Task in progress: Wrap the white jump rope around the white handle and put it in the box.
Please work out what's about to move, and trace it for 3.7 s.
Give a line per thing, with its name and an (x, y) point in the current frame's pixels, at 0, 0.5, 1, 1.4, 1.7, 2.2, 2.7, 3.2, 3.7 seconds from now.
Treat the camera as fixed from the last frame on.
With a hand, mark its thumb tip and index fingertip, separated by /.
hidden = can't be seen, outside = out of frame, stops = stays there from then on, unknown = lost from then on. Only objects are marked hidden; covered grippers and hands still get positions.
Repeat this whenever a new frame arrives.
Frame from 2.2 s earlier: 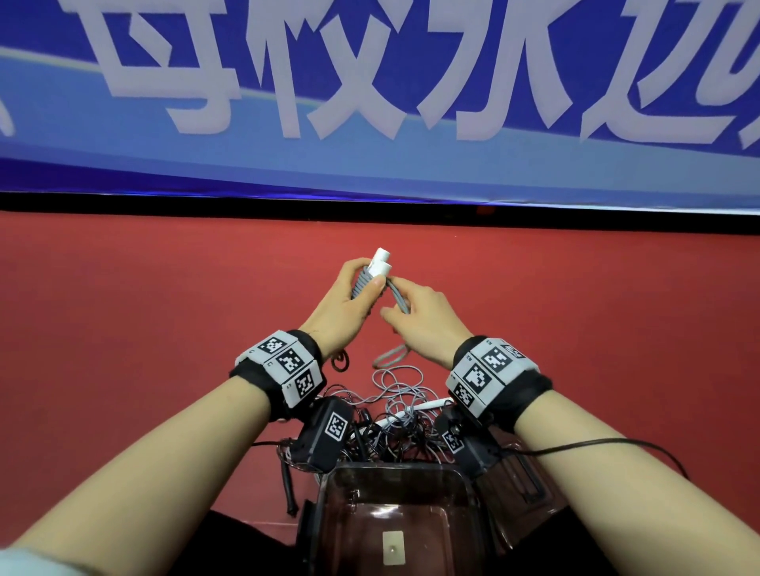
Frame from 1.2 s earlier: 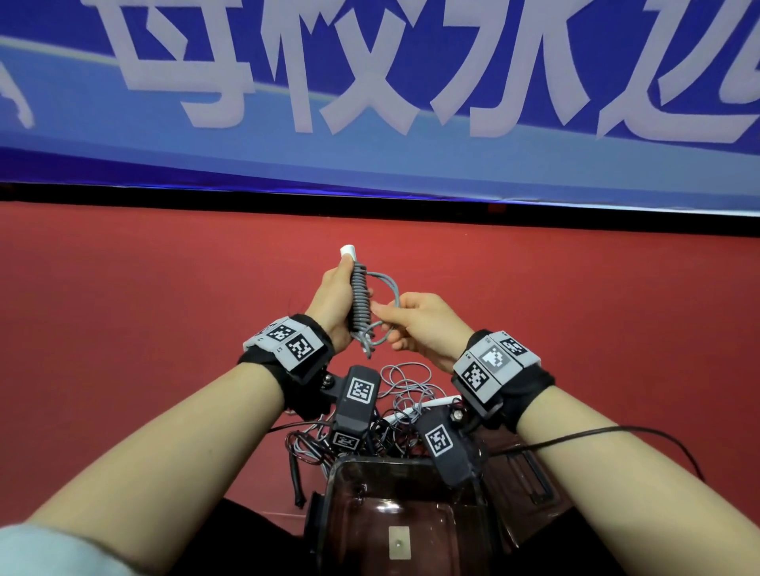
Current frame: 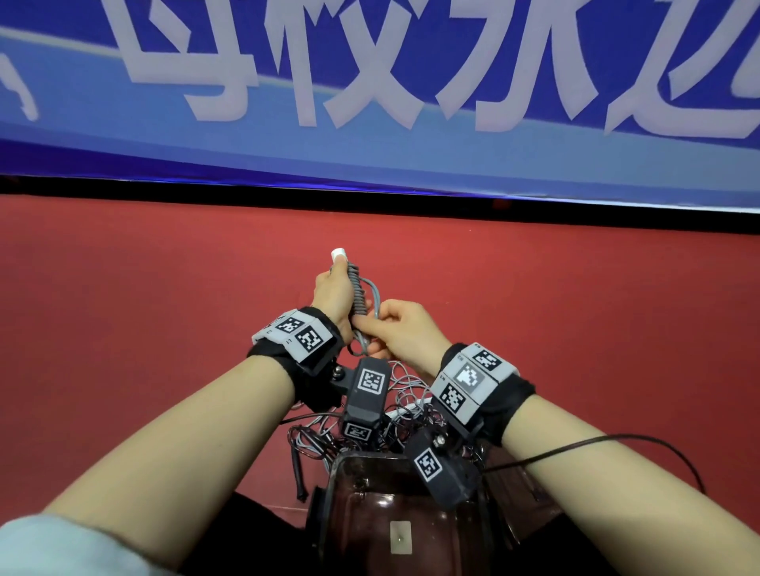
white-handled jump rope with gray cord: (355, 295) (336, 288) (297, 277) (320, 272) (368, 295) (385, 314) (331, 300) (357, 281) (382, 327)
left hand: (340, 252)/(356, 276) (296, 250)/(318, 265) (251, 254)/(286, 264) (294, 239)/(328, 256) (352, 243)/(387, 281) (382, 283)/(401, 300) (328, 284)/(311, 295) (373, 265)/(351, 270) (413, 306)/(380, 323)
right hand: (354, 318)/(368, 328) (361, 328)/(368, 316) (372, 332)/(363, 332) (357, 301)/(375, 311) (377, 290)/(389, 303) (407, 263)/(406, 287) (394, 287)/(391, 325) (392, 318)/(389, 326) (378, 354)/(390, 360)

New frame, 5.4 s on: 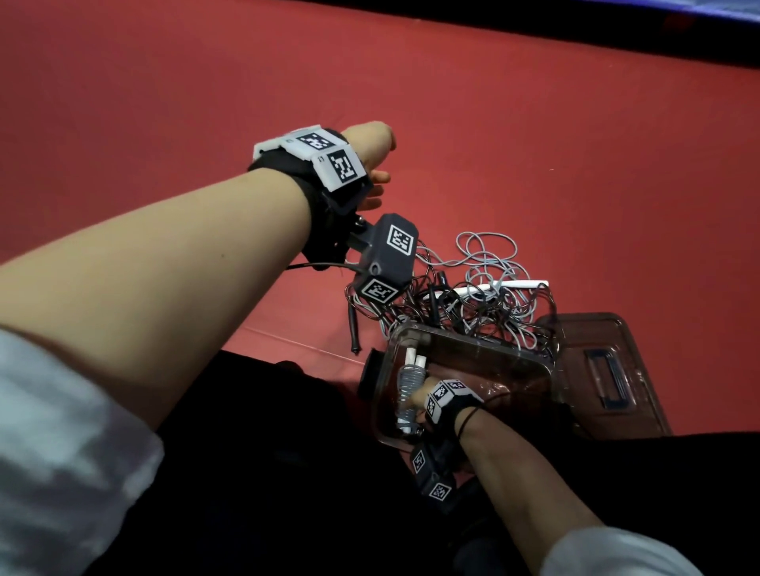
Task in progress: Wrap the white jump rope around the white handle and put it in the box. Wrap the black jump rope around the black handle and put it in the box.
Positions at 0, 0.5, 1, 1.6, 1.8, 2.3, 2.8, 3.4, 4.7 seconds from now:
black jump rope: (445, 305) (445, 305) (445, 305) (428, 299) (418, 292) (406, 296) (463, 241) (566, 167) (450, 143)

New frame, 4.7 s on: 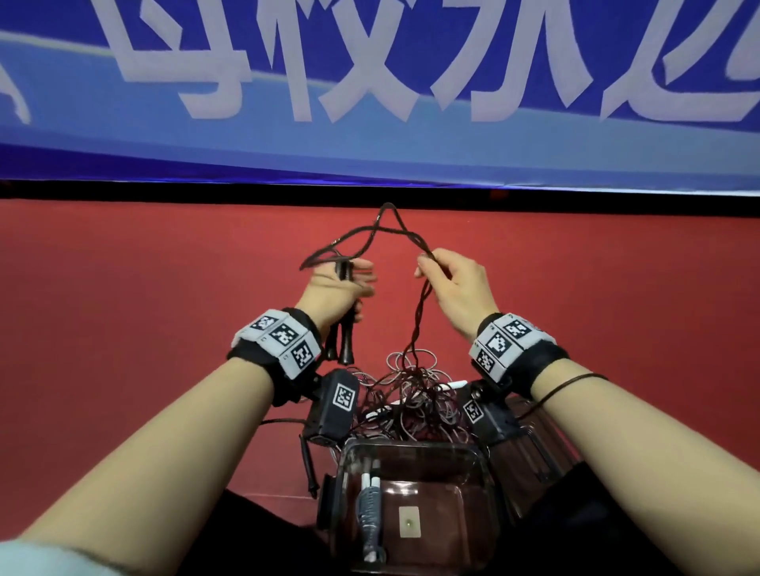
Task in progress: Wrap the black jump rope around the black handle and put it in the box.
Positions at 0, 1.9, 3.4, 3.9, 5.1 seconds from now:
black jump rope: (344, 303) (315, 236) (282, 195) (291, 217) (385, 291)
left hand: (369, 291)/(373, 270) (310, 183)/(320, 192) (252, 142)/(261, 150) (271, 158)/(280, 168) (391, 239)/(400, 254)
right hand: (421, 258)/(418, 277) (416, 349)/(417, 352) (435, 343)/(437, 330) (396, 292)/(390, 301) (427, 298)/(419, 288)

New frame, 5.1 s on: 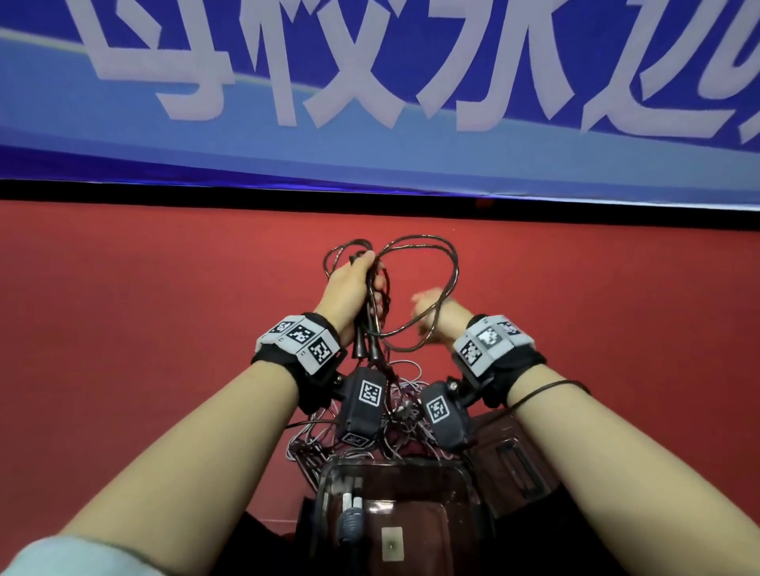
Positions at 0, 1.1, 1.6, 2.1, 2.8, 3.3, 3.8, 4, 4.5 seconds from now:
black jump rope: (368, 306) (282, 236) (319, 244) (313, 270) (347, 306) (358, 303) (353, 293) stops
left hand: (374, 253)/(383, 269) (243, 177)/(261, 187) (290, 183)/(305, 194) (305, 212)/(320, 225) (373, 255)/(370, 293) (364, 228)/(387, 262) (308, 239)/(342, 251) (292, 239)/(331, 253) (296, 236)/(329, 249)
right hand: (412, 313)/(403, 303) (439, 369)/(442, 367) (353, 363)/(353, 345) (424, 276)/(412, 275) (437, 293)/(426, 281) (397, 257)/(384, 292) (372, 293)/(363, 301) (366, 301)/(350, 289) (378, 269)/(351, 289)

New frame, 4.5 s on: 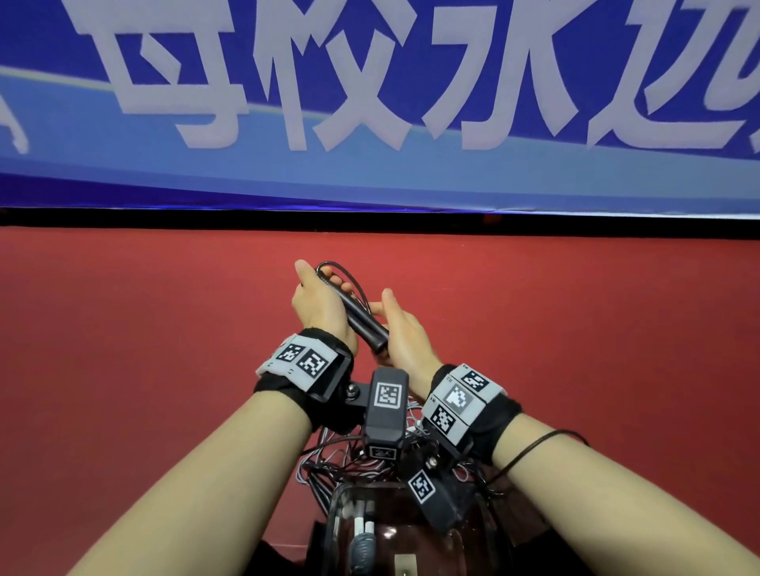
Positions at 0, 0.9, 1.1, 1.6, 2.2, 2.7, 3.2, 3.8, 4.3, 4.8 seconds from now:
black jump rope: (356, 312) (347, 315) (345, 317) (352, 308) (381, 333) (381, 281) (366, 287) (386, 307) (417, 296) (369, 265)
left hand: (304, 260)/(336, 272) (299, 269)/(338, 279) (296, 271)/(333, 276) (327, 256)/(332, 276) (365, 317)/(371, 331) (360, 282)/(378, 281) (346, 275)/(348, 272) (372, 291)/(366, 297) (390, 284)/(388, 298) (343, 272)/(364, 274)
right hand: (384, 290)/(358, 310) (348, 306)/(349, 325) (342, 315)/(350, 330) (350, 313)/(358, 324) (396, 328)/(399, 334) (417, 280)/(393, 306) (369, 316)/(369, 336) (389, 274)/(404, 292) (405, 295)/(420, 304) (376, 287)/(379, 318)

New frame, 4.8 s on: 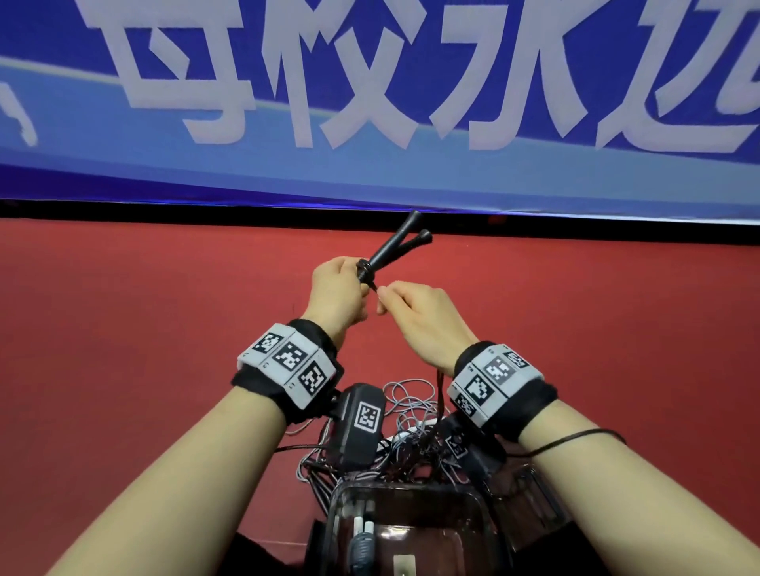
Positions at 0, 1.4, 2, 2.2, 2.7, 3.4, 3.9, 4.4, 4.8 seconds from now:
black jump rope: (375, 264) (408, 331) (412, 272) (376, 269) (406, 276) (401, 284) (364, 288) (397, 318) (418, 340)
left hand: (349, 270)/(371, 273) (391, 306)/(386, 319) (394, 275)/(403, 278) (362, 278)/(374, 272) (384, 261)/(389, 251) (414, 273)/(396, 293) (372, 274)/(367, 282) (399, 300)/(383, 323) (445, 344)/(417, 351)
right hand: (383, 286)/(384, 318) (421, 282)/(432, 294) (417, 289)/(414, 301) (398, 287)/(387, 314) (407, 267)/(442, 319) (403, 298)/(409, 327) (397, 322)/(384, 320) (407, 290)/(418, 312) (419, 284)/(430, 308)

